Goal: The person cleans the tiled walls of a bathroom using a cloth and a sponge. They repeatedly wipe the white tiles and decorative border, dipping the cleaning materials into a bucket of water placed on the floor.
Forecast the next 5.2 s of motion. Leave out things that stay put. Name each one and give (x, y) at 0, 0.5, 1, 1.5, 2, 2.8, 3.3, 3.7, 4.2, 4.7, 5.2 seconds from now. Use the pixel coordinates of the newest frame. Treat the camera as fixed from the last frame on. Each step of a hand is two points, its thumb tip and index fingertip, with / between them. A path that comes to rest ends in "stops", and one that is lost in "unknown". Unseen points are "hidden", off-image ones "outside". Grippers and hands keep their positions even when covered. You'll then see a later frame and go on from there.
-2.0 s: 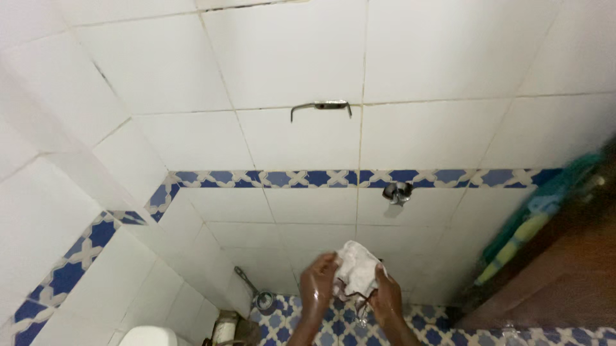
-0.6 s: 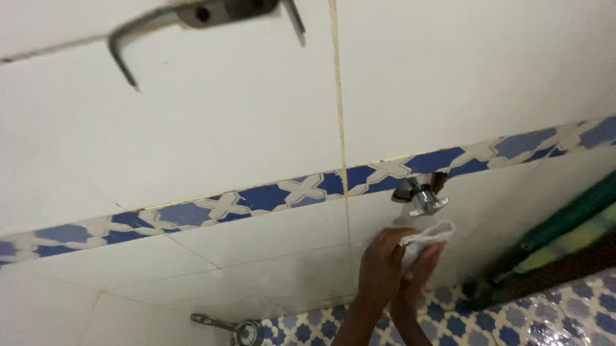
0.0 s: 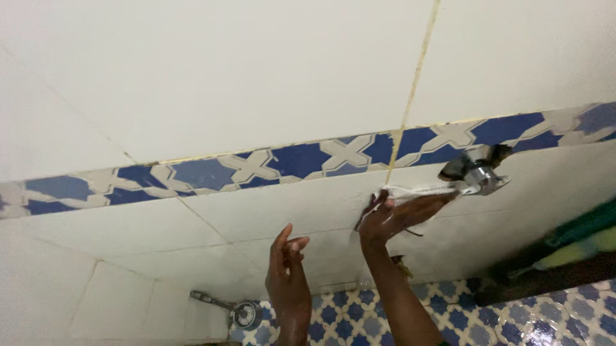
white cloth with brown trim: (409, 196) (341, 206) (228, 226) (108, 227) (159, 258) (278, 242) (229, 174) (392, 158) (267, 185) (177, 194) (186, 223)
left hand: (292, 243)/(288, 229) (220, 298)/(218, 285) (159, 334)/(161, 321) outside outside outside (237, 345)/(233, 327) (257, 335)/(250, 323) (237, 302)/(229, 283) (130, 233)/(86, 204) (148, 267)/(118, 242)
right hand: (406, 200)/(461, 204) (316, 197)/(373, 187) (196, 222)/(234, 206) (75, 244)/(60, 213) (165, 272)/(128, 272) (276, 257)/(255, 258) (213, 198)/(174, 178) (366, 165)/(413, 135) (217, 192)/(230, 159) (168, 240)/(115, 212) (187, 255)/(144, 236)

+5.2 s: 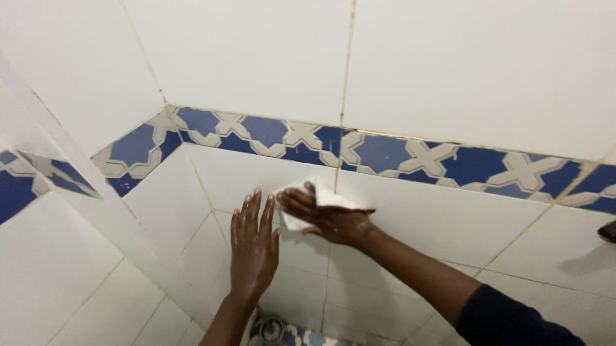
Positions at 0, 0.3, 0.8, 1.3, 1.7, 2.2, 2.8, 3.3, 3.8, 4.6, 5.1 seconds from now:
white cloth with brown trim: (313, 207) (323, 230) (396, 265) (487, 209) (440, 281) (427, 311) (552, 315) (448, 294) (396, 307) outside outside
left hand: (277, 230)/(270, 197) (288, 239)/(278, 206) (311, 250)/(311, 217) (340, 266)/(345, 233) (364, 291)/(376, 259) (379, 315)/(408, 292) (398, 345)/(423, 318) (384, 336)/(402, 306) (350, 324)/(380, 296) (397, 326)/(385, 256) outside
right hand: (301, 236)/(279, 204) (317, 260)/(292, 231) (376, 288)/(357, 267) (438, 222)/(438, 190) (409, 298)/(408, 269) (426, 314)/(401, 315) (528, 303)/(577, 308) (424, 278)/(456, 280) (395, 310)/(373, 307) (466, 315)/(439, 317) outside

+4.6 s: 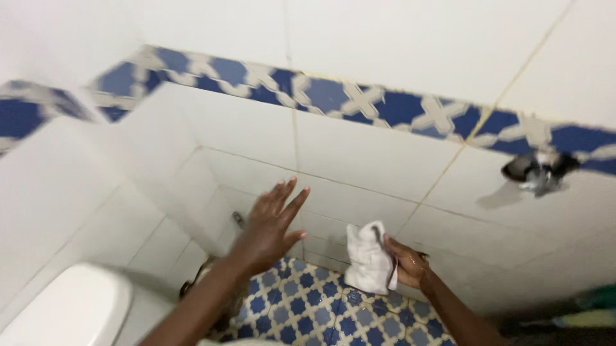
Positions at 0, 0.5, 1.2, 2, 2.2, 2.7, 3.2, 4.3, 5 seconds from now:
white cloth with brown trim: (370, 258) (252, 307) outside outside outside outside outside outside outside
left hand: (308, 234)/(305, 188) outside/(220, 317) outside outside outside outside outside outside outside
right hand: (382, 237)/(366, 239) (297, 279)/(252, 275) outside outside outside outside outside outside outside

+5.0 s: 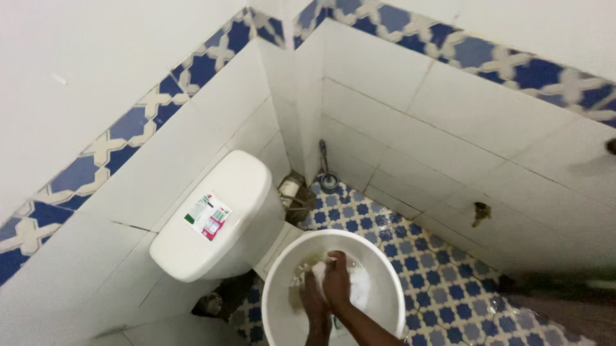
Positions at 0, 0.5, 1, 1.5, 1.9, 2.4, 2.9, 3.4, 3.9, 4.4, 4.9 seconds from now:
white cloth with brown trim: (321, 274) (321, 282) (332, 279) (337, 313) (348, 281) (340, 291) (332, 274) (349, 288) (341, 270) (339, 292) (343, 307)
left hand: (307, 275)/(306, 274) (302, 252)/(318, 248) (309, 244)/(327, 241) (328, 265)/(332, 251) (327, 281)/(341, 272) (310, 258)/(330, 259) (316, 249)/(332, 245) (322, 253)/(324, 242) (315, 253)/(335, 248) (317, 267)/(345, 257) (315, 283)/(349, 269)
right hand: (329, 265)/(331, 257) (314, 273)/(318, 263) (329, 239)/(331, 252) (323, 280)/(323, 280) (351, 254)/(349, 246) (321, 296)/(328, 291) (330, 259)/(335, 272) (349, 263)/(349, 262) (333, 273)/(330, 272) (322, 272)/(329, 295) (329, 273)/(333, 287)

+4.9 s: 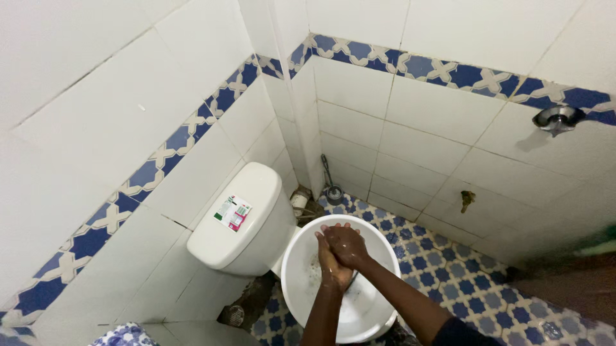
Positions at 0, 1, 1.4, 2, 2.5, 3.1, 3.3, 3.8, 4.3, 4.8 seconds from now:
white cloth with brown trim: (337, 252) (372, 232) (435, 198) outside (503, 22) outside outside outside outside outside
left hand: (316, 234)/(340, 226) (360, 231)/(354, 221) (410, 218)/(413, 212) (388, 183)/(381, 176) (443, 128)/(419, 117) (398, 111)/(372, 109) (347, 123)/(328, 119) (307, 110)/(285, 119) (272, 99)/(255, 109) (278, 81)/(259, 85)
right hand: (326, 228)/(331, 243) (377, 252)/(373, 218) (451, 194)/(454, 186) (582, 98)/outside (474, 47)/(495, 9) outside outside outside (279, 4)/outside outside

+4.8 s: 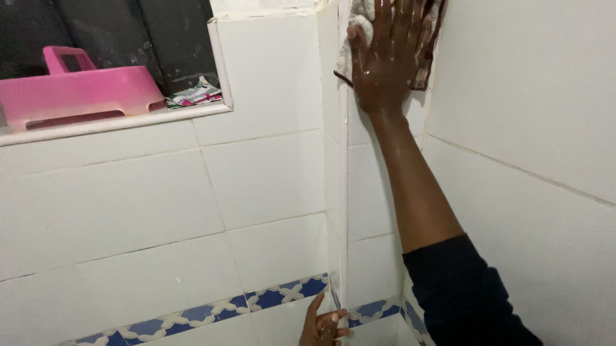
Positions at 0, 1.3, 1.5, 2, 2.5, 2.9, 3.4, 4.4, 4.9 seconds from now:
white cloth with brown trim: (390, 40) (377, 289) (376, 284) (370, 306) (383, 301) (383, 323) (399, 159) (313, 104) (339, 275)
left hand: (333, 312)/(319, 298) (342, 238)/(323, 222) (338, 272)/(327, 258) (335, 286)/(327, 276) (333, 288)/(325, 279) (327, 293)/(319, 285) (306, 309)/(300, 302) (304, 324)/(301, 314) (296, 334)/(296, 319)
right hand: (353, 30)/outside (345, 299)/(371, 276) (339, 279)/(370, 264) (341, 304)/(376, 293) (366, 288)/(398, 288) (382, 305)/(393, 315) (356, 164)/(395, 136) (271, 146)/(285, 92) (324, 321)/(325, 273)

